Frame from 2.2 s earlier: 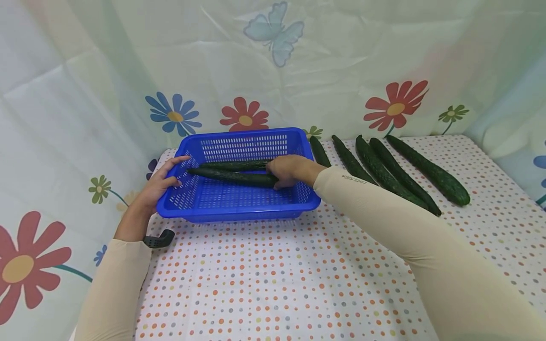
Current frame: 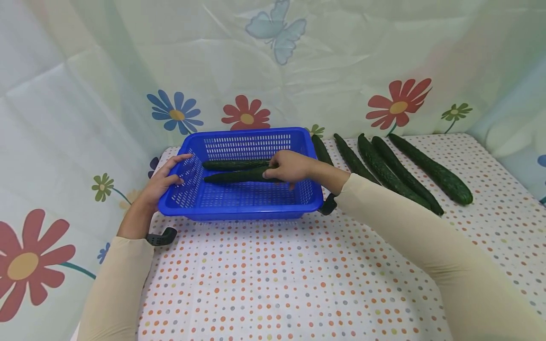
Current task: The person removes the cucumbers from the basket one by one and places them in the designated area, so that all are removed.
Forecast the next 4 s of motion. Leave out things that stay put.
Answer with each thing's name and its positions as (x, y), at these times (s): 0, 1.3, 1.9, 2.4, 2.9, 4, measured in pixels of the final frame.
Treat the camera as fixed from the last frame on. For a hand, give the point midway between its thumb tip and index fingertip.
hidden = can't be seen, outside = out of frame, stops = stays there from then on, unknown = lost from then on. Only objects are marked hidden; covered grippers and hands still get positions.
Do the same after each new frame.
long dark green cucumber: (253, 175) (261, 169) (278, 152) (303, 148) (344, 132) (405, 126)
right hand: (282, 180) (299, 182) (317, 171) (341, 161) (381, 151) (444, 148)

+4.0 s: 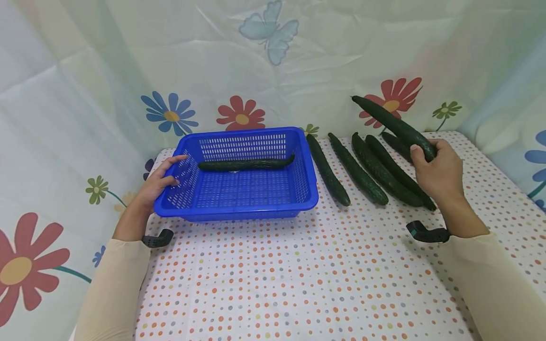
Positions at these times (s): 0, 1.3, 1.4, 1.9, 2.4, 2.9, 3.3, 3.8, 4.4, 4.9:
long dark green cucumber: (395, 124) (411, 156) (410, 160) (409, 164) (409, 164) (402, 163) stops
right hand: (434, 146) (439, 172) (440, 175) (441, 178) (442, 181) (393, 167) (321, 168) (295, 161) (281, 160) (288, 170)

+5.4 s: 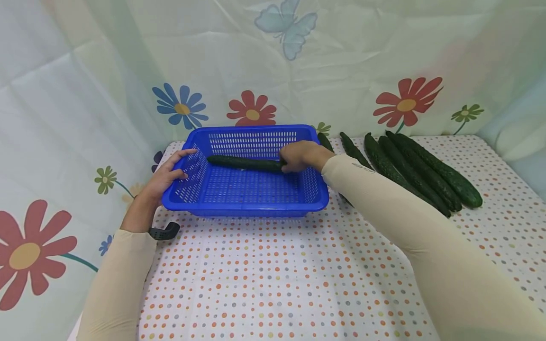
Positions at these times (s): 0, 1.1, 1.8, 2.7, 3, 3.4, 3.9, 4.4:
slender curved dark green cucumber: (255, 165) (253, 155) (260, 145) (303, 123) (340, 124) (362, 136) (361, 154) (350, 167)
right hand: (296, 168) (287, 159) (290, 149) (339, 146) (371, 149) (390, 158) (390, 166) (380, 188)

